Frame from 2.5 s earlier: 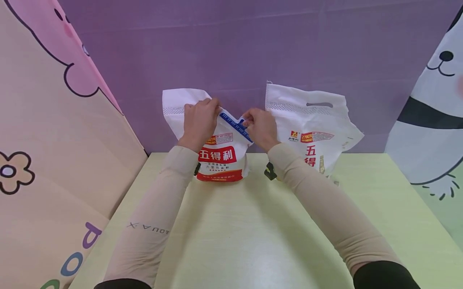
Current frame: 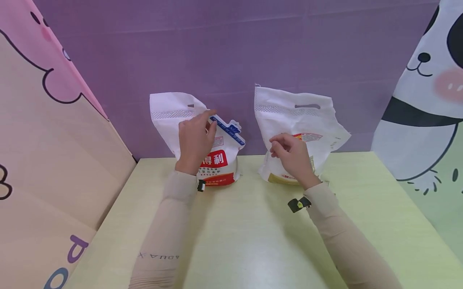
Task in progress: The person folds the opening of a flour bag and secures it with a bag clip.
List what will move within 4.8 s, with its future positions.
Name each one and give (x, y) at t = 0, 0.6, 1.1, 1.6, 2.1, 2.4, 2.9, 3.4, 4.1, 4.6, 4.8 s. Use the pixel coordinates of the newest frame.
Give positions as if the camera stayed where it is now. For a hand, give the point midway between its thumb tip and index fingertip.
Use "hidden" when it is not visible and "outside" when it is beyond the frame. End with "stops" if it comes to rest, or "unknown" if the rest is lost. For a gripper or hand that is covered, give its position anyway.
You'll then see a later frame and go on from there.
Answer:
left hand: (212, 118) (231, 134) (251, 141) (271, 141) (280, 136) (283, 127) (294, 117) (308, 111) (318, 100) (318, 103) (318, 106)
right hand: (264, 143) (299, 146) (317, 143) (330, 141) (337, 139) stops

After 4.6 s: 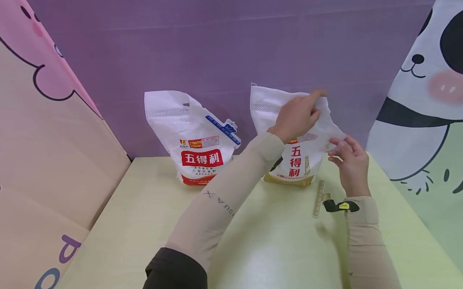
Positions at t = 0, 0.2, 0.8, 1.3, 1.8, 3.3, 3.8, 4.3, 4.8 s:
right hand: (330, 138) (331, 138) (330, 132) (329, 130) (332, 128) (328, 129) (324, 131) (321, 132) (319, 133)

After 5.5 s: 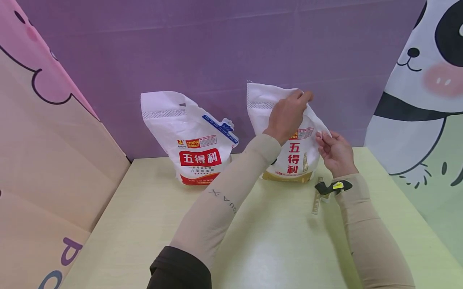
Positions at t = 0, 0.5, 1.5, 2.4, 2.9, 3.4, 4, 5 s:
left hand: (299, 104) (298, 103) (304, 116) (295, 111) stops
right hand: (316, 132) (316, 132) (317, 132) (318, 135) (319, 134) (308, 120) (304, 118) (312, 129)

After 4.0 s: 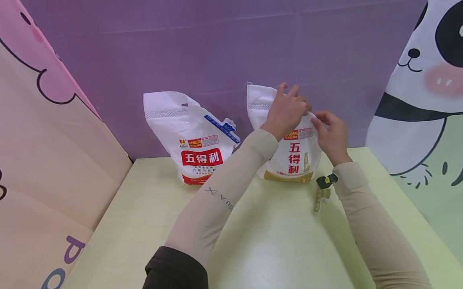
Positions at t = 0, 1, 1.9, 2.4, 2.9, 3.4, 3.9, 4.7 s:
right hand: (305, 118) (313, 129) (318, 137) (320, 138) (319, 138) (320, 139) (322, 143) (319, 168)

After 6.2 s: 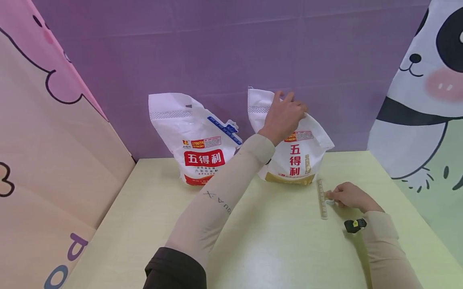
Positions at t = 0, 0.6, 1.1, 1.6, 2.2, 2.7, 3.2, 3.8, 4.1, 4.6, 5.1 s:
gold bag clip: (323, 198) (329, 197) (333, 189) (340, 177) (342, 166) (344, 161) (344, 153) (339, 142) (338, 138) (335, 135) (334, 131)
right hand: (321, 197) (325, 190) (330, 182) (337, 172) (338, 165) (342, 161) (343, 153) (339, 142) (339, 137) (337, 134) (335, 129)

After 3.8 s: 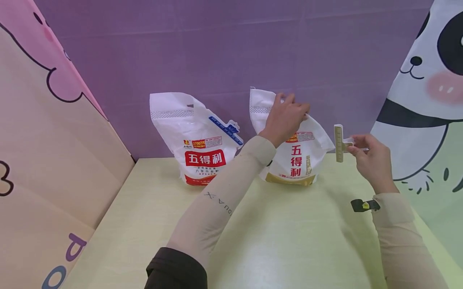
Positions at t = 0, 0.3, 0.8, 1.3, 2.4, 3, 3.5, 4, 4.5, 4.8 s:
gold bag clip: (340, 143) (339, 139) (337, 136) (335, 132) (327, 131) (325, 131) (323, 132) stops
right hand: (340, 143) (340, 139) (338, 136) (337, 131) (330, 127) (328, 127) (326, 128) stops

